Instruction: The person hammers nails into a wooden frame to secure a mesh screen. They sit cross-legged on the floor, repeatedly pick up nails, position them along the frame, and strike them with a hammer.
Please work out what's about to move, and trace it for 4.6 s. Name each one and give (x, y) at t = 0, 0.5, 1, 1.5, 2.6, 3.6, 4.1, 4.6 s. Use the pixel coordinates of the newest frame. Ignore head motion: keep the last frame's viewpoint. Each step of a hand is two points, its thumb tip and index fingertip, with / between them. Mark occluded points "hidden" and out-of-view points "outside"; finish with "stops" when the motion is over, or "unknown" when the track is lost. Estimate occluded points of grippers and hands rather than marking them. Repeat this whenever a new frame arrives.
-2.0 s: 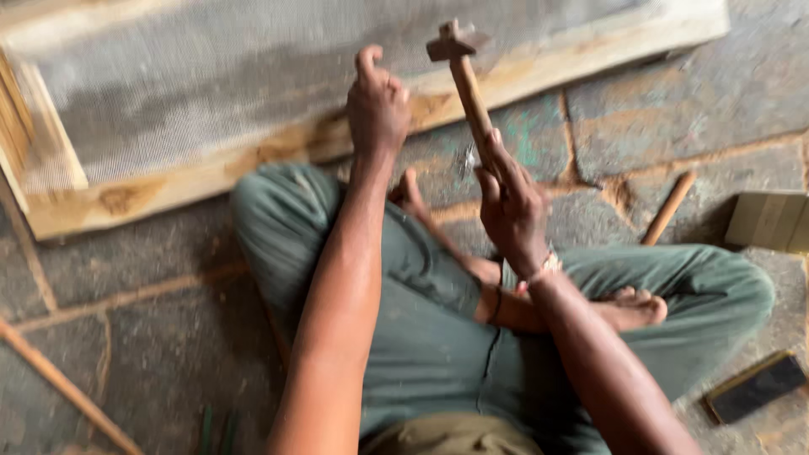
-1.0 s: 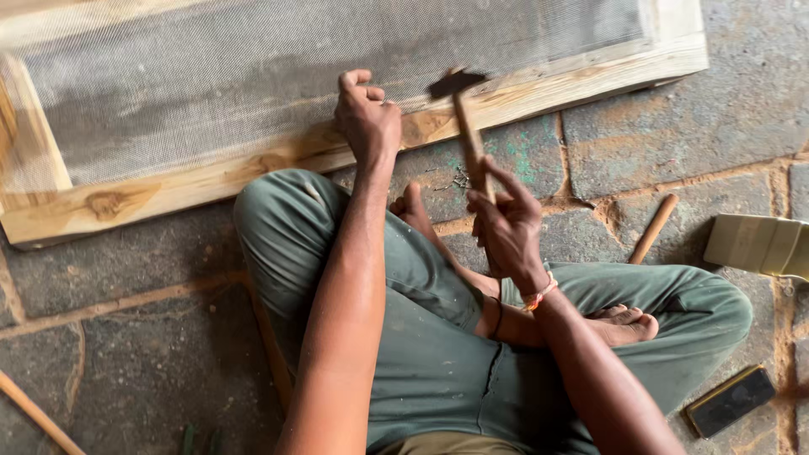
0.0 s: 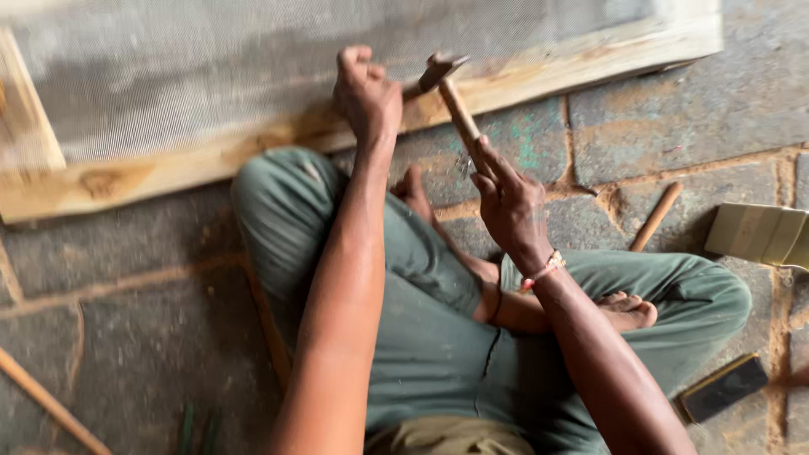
hammer with wooden handle: (465, 126) (461, 121) (490, 146) (504, 138) (590, 170) (627, 229) stops
wooden frame with mesh screen: (335, 61) (335, 61) (335, 61) (344, 59) (581, 44) stops
left hand: (381, 80)/(366, 56) (380, 81)/(364, 55) (225, 28)/(215, 40) (51, 88)/(63, 114) (435, 153)/(435, 156) (447, 177)/(441, 172) (452, 182)/(443, 172) (449, 173)/(448, 161)
right hand: (478, 177)/(483, 141) (480, 175)/(480, 141) (502, 196)/(510, 163) (511, 190)/(523, 152) (587, 187)/(592, 176) outside outside (655, 241)/(641, 238)

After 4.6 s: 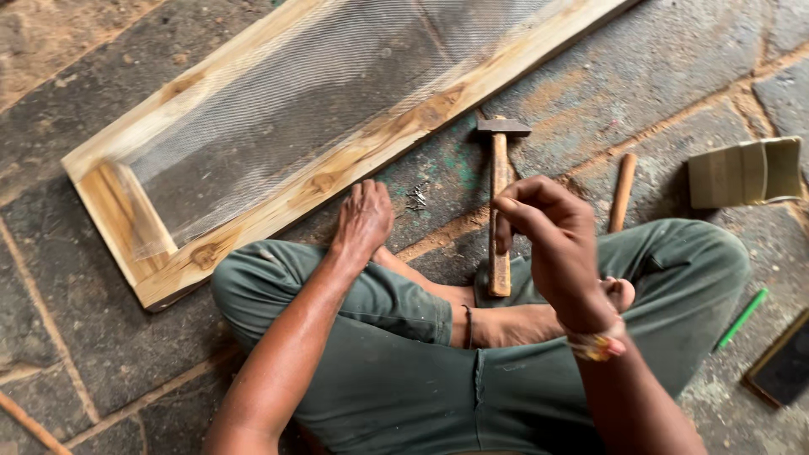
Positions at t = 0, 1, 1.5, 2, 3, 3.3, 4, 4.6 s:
hammer with wooden handle: (499, 190) (499, 190) (499, 190) (499, 190) (468, 162) (426, 117) (363, 123) (370, 117)
left hand: (383, 204)/(377, 195) (423, 207)/(420, 192) (354, 104)/(354, 116) (349, 108)/(346, 112) (343, 111)/(343, 112) (343, 118)/(341, 116) (343, 110)/(341, 119) (340, 131)/(336, 131)
right hand: (505, 202)/(498, 204) (433, 209)/(431, 210) (434, 195)/(442, 177) (427, 187)/(437, 164) (463, 196)/(478, 177) (439, 184)/(455, 139) (397, 177)/(394, 140) (400, 173)/(399, 132)

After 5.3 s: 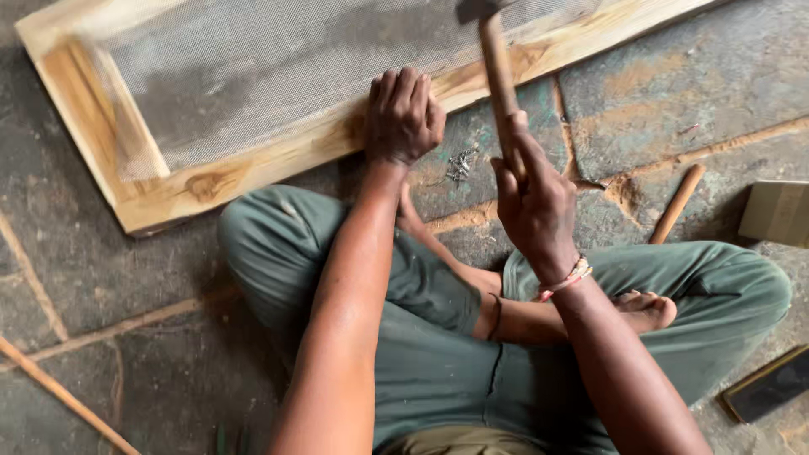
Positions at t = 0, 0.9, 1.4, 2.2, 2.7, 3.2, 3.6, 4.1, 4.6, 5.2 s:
hammer with wooden handle: (503, 95) (482, 121) (471, 122) (556, 185) (572, 245) (573, 254) (573, 240) (570, 211) (463, 148) (476, 148)
left hand: (429, 105)/(422, 93) (418, 101)/(416, 74) (416, 105)/(412, 78) (436, 176)/(433, 178) (446, 227)/(440, 213) (441, 212)/(443, 220) (451, 216)/(450, 218) (435, 150)/(439, 148) (384, 94)/(387, 83) (394, 105)/(395, 103)
right hand: (500, 159)/(518, 125) (488, 182)/(502, 133) (491, 182)/(493, 140) (546, 232)/(570, 187) (567, 278)/(583, 241) (572, 279)/(577, 251) (571, 265)/(576, 236) (558, 244)/(586, 203) (476, 210)/(480, 159) (489, 214)/(500, 168)

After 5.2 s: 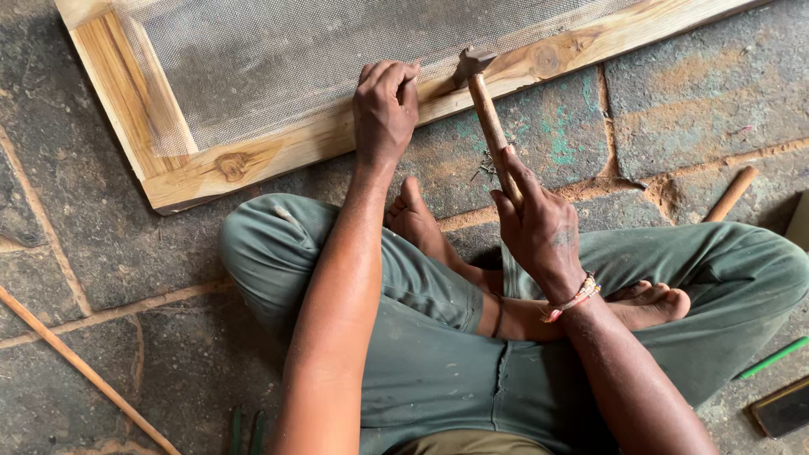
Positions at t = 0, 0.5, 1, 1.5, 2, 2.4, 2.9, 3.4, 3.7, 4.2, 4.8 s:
hammer with wooden handle: (490, 126) (496, 130) (493, 129) (492, 131) (488, 127) (465, 117) (480, 109) (462, 120) (458, 121) (442, 128) (451, 127)
left hand: (413, 76)/(414, 74) (403, 69)/(400, 63) (415, 71)/(412, 67) (406, 75)/(415, 63) (406, 79)/(416, 59) (405, 69)/(410, 54) (408, 65)/(401, 48) (393, 80)/(369, 40) (398, 81)/(376, 44) (349, 67)/(333, 53) (344, 54)/(336, 45)
right hand: (496, 196)/(511, 150) (499, 197)/(514, 152) (499, 196)/(512, 152) (498, 195)/(510, 153) (493, 195)/(507, 150) (475, 187)/(486, 141) (482, 173)/(499, 128) (475, 188)/(483, 148) (469, 190)/(478, 146) (454, 194)/(461, 154) (451, 188)/(469, 141)

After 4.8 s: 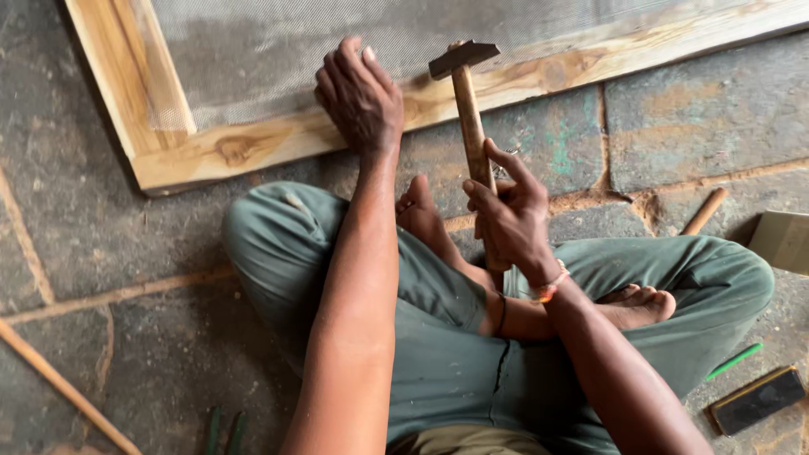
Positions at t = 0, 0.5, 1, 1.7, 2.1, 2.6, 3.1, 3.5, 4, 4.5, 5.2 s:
hammer with wooden handle: (471, 129) (465, 124) (483, 115) (464, 134) (571, 167) (615, 180) (624, 192) (633, 189) (629, 194) (617, 206) (592, 189)
wooden frame with mesh screen: (436, 19) (436, 19) (436, 19) (436, 19) (470, 25) (502, 12) (573, 7) stops
left hand: (369, 48)/(361, 38) (371, 45)/(355, 37) (368, 46)/(347, 33) (334, 34)/(284, 25) outside/(89, 30) (239, 29)/(210, 64) (489, 186)/(498, 183) (489, 183)/(500, 175) (502, 198)/(507, 196) (351, 94)/(338, 71) (447, 69)/(450, 53)
right hand: (468, 188)/(486, 143) (466, 187)/(481, 149) (480, 176)/(495, 144) (475, 191)/(480, 150) (549, 209)/(584, 168) (588, 212)/(619, 182) (617, 209)/(625, 185) (625, 205)/(634, 183) (618, 207)/(629, 185) (606, 225)/(619, 203) (581, 200)/(595, 179)

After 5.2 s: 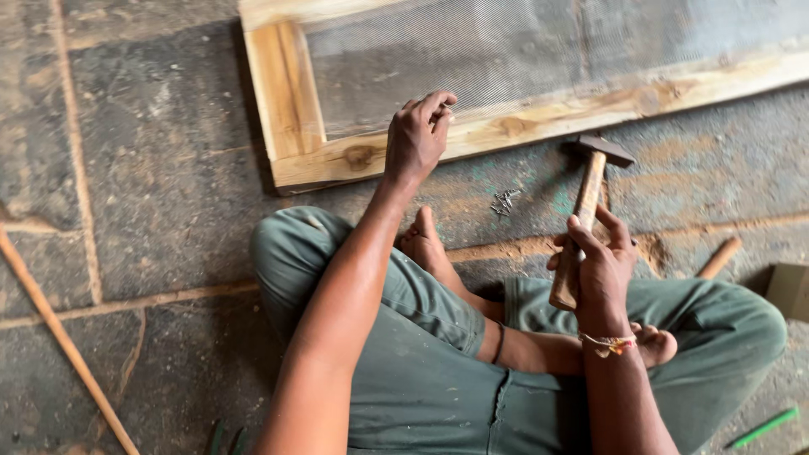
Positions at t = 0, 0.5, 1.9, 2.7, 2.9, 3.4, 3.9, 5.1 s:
hammer with wooden handle: (585, 212) (589, 197) (603, 168) (518, 130) (518, 135) (521, 127) (519, 141) (502, 151)
left hand: (449, 112)/(450, 99) (444, 108)/(445, 99) (459, 95)/(471, 87) (465, 97)/(466, 81) (462, 97)/(467, 80) (463, 97)/(464, 77) (470, 126)/(466, 113) (451, 130)/(459, 104)
right hand: (574, 221)/(589, 204) (576, 214)/(592, 196) (574, 207)/(615, 175) (518, 193)/(537, 154) (519, 197)/(534, 161) (519, 190)/(534, 155) (513, 201)/(529, 165) (497, 210)/(513, 173)

